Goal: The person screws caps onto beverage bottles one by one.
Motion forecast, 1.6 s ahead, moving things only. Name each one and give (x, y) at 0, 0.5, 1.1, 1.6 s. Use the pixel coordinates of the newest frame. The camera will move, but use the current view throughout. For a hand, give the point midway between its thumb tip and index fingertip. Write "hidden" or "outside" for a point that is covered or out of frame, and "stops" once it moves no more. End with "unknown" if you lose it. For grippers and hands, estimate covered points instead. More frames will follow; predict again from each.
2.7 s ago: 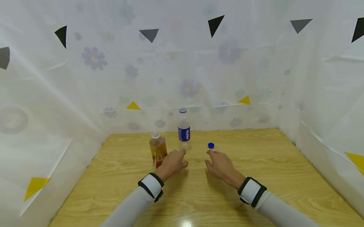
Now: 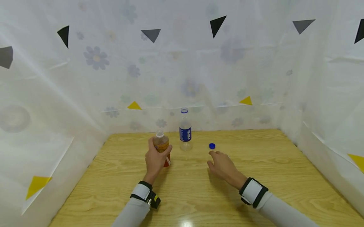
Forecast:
amber-labeled tea bottle: (163, 149) (175, 147) (184, 154) (185, 154)
left hand: (166, 141) (180, 143) (189, 151) (190, 153)

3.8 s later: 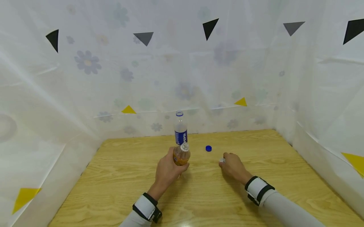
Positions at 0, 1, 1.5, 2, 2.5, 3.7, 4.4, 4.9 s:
white bottle cap: (222, 161) (220, 149) (217, 154) (216, 153) (199, 143) (190, 146) stops
right hand: (223, 162) (220, 149) (218, 154) (215, 155) (199, 144) (191, 146) stops

